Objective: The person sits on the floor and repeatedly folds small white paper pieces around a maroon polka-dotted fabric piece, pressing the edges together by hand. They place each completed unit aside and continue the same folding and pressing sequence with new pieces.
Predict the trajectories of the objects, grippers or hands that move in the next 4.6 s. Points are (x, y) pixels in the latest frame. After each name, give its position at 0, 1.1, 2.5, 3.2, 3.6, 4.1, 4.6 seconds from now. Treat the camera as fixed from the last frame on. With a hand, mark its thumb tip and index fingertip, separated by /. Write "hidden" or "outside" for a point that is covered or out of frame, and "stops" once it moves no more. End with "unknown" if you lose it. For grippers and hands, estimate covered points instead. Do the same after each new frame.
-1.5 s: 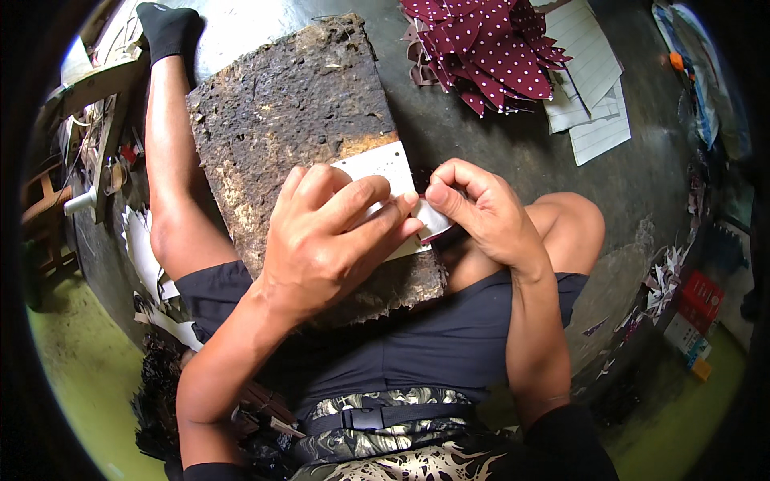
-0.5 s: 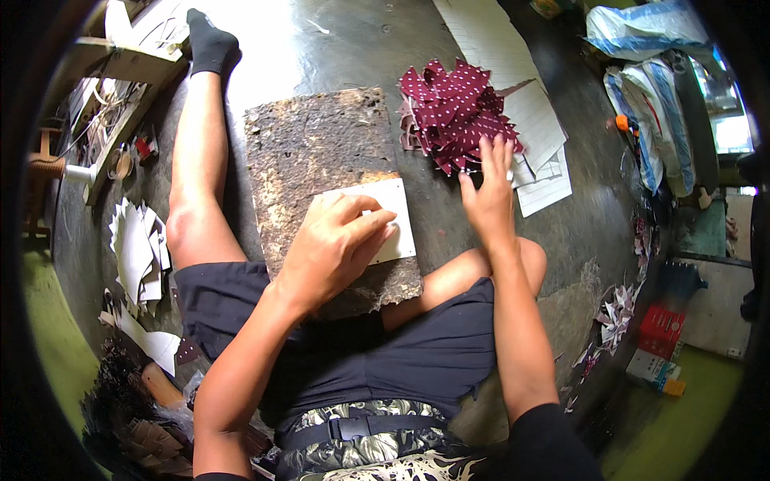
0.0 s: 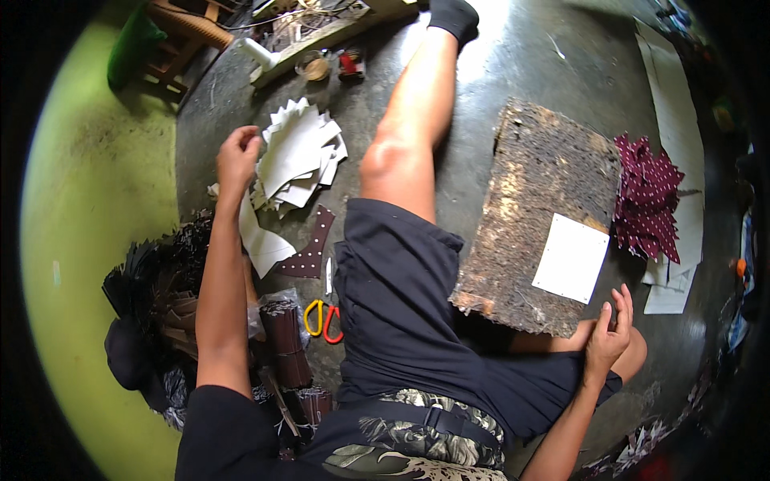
maroon polka-dot fabric piece with white backing: (286, 150) (506, 302) (490, 321) stops
left hand: (257, 135)/(255, 129) (536, 300)/(522, 283) (561, 286)/(583, 267) (560, 287)/(583, 267) (562, 286)/(585, 266) stops
right hand: (609, 307)/(614, 294) (577, 296)/(583, 278) (592, 263)/(580, 263) stops

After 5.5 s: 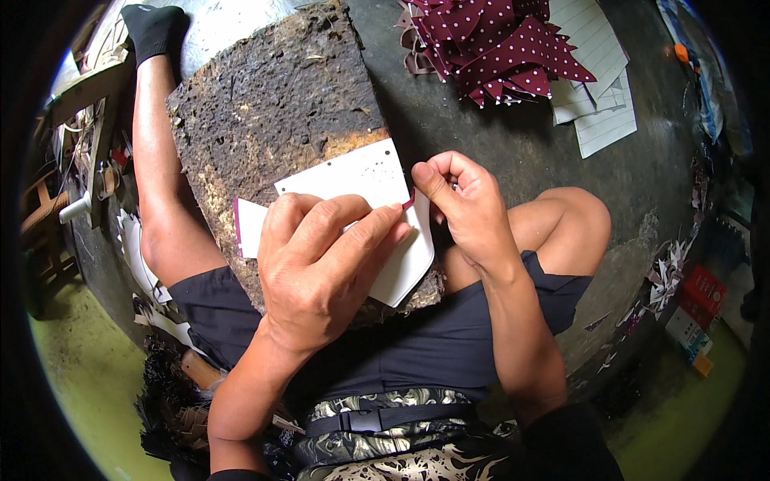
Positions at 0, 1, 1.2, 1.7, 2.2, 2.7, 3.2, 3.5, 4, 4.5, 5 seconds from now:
maroon polka-dot fabric piece with white backing: (401, 265) (434, 232) (430, 242) (429, 234) (437, 225) (448, 184) (453, 200) (454, 179) (457, 175) (459, 170) (470, 171)
left hand: (390, 234)/(392, 210) (395, 236)/(393, 220) (396, 235)/(392, 222) (392, 239)/(392, 221) (393, 241)/(398, 222) (395, 245)/(397, 225) (397, 242)/(400, 223) (400, 241)/(399, 221) (398, 247)/(398, 225) (398, 247)/(398, 225) (390, 248)/(417, 216)
right hand: (411, 166)/(416, 184) (463, 132)/(454, 129) (424, 194)/(489, 121) (410, 179)/(463, 119) (414, 182)/(471, 113) (405, 191)/(453, 95) (516, 142)/(504, 128) (416, 204)/(478, 147) (426, 186)/(479, 140) (430, 177)/(476, 145) (442, 173)/(491, 145)

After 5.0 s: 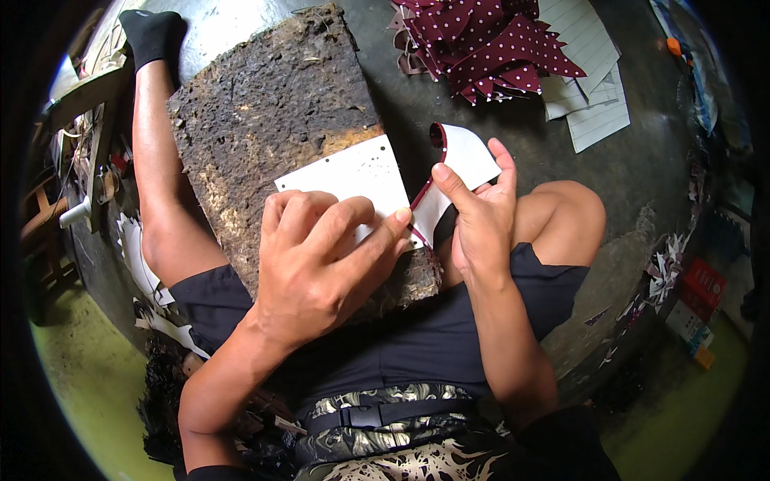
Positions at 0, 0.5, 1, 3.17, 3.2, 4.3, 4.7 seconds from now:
maroon polka-dot fabric piece with white backing: (463, 166) (411, 299) (360, 218) (403, 215) (404, 215) (397, 258) (409, 248)
left hand: (386, 243)/(411, 210) (425, 302)/(436, 135) (303, 222)/(292, 173) (378, 234)/(382, 201) stops
right hand: (436, 169)/(485, 141) (421, 324)/(409, 121) (403, 202)/(406, 188) (408, 159)/(400, 180) (408, 159)/(401, 180) (410, 148)/(414, 162) (415, 142)/(423, 157)

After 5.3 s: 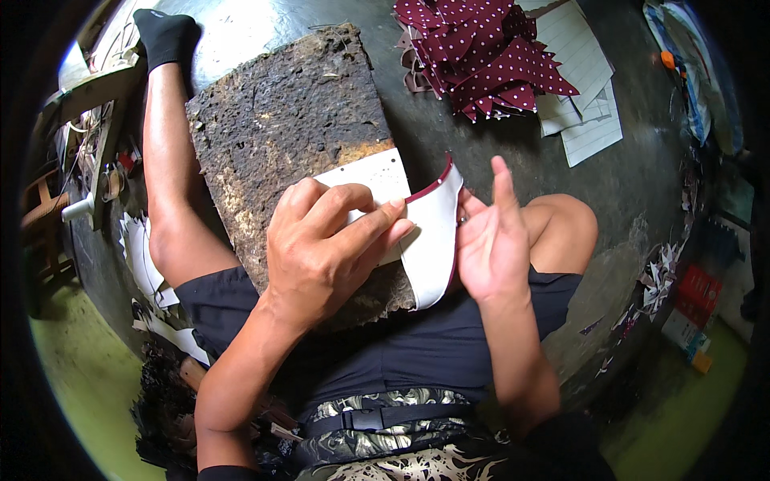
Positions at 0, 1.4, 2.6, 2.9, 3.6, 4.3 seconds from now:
maroon polka-dot fabric piece with white backing: (432, 238) (696, 59) hidden hidden hidden hidden
maroon polka-dot fabric piece with white backing: hidden (146, 267) (277, 273) (271, 274) (272, 267) (275, 258)
left hand: (395, 228)/(396, 205) (127, 249)/(128, 246) (395, 236)/(396, 208) (395, 238)/(396, 215) (398, 241)/(401, 214) (397, 241)/(396, 220)
right hand: (507, 175)/(491, 158) (654, 34)/(654, 32) (409, 212)/(403, 197) (418, 191)/(410, 195) (415, 184)/(406, 197) (415, 176)/(408, 194)

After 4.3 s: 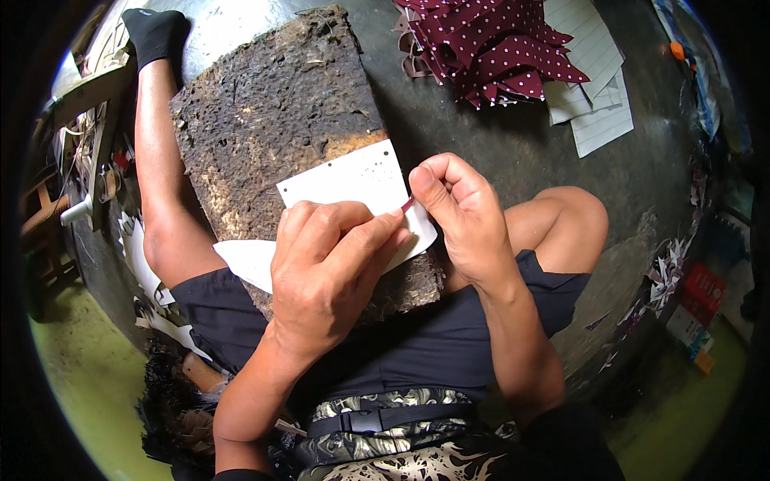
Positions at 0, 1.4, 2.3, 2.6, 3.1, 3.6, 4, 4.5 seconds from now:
maroon polka-dot fabric piece with white backing: (265, 260) (408, 254) (425, 244) (430, 240) (432, 241) (434, 230) stops
right hand: (414, 168)/(407, 187) (412, 140)/(420, 154) (414, 181)/(462, 113) (408, 196)/(473, 124) (414, 192)/(462, 125) (419, 185)/(459, 135) (424, 184)/(459, 143) (435, 182)/(453, 154)

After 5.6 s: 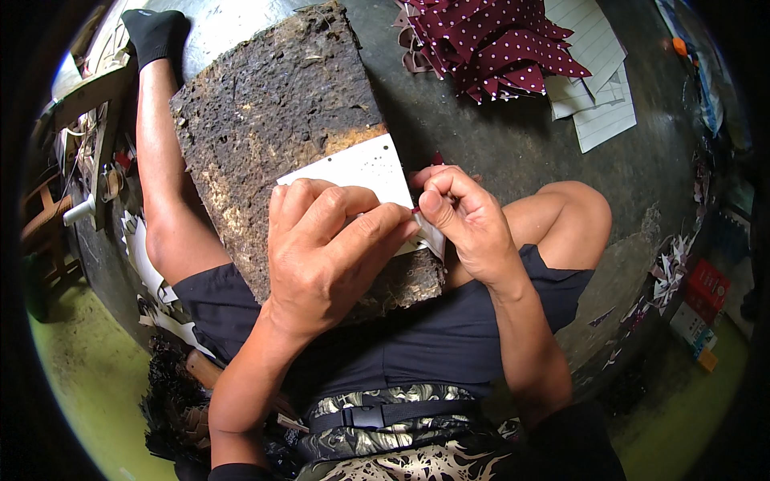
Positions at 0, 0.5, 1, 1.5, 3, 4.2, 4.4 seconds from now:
maroon polka-dot fabric piece with white backing: (431, 234) (431, 236) (512, 202) (557, 275) (427, 260) (428, 246) (430, 240)
left hand: (399, 230)/(398, 215) (401, 232)/(397, 216) (467, 285)/(448, 219) (478, 341)/(489, 311) (395, 231)/(396, 205) (392, 233)/(395, 212) (390, 234)/(395, 213)
right hand: (416, 198)/(420, 205) (419, 197)/(421, 207) (564, 155)/(542, 158) (608, 223)/(584, 210) (410, 185)/(408, 188) (416, 172)/(419, 183) (418, 173)/(421, 184)

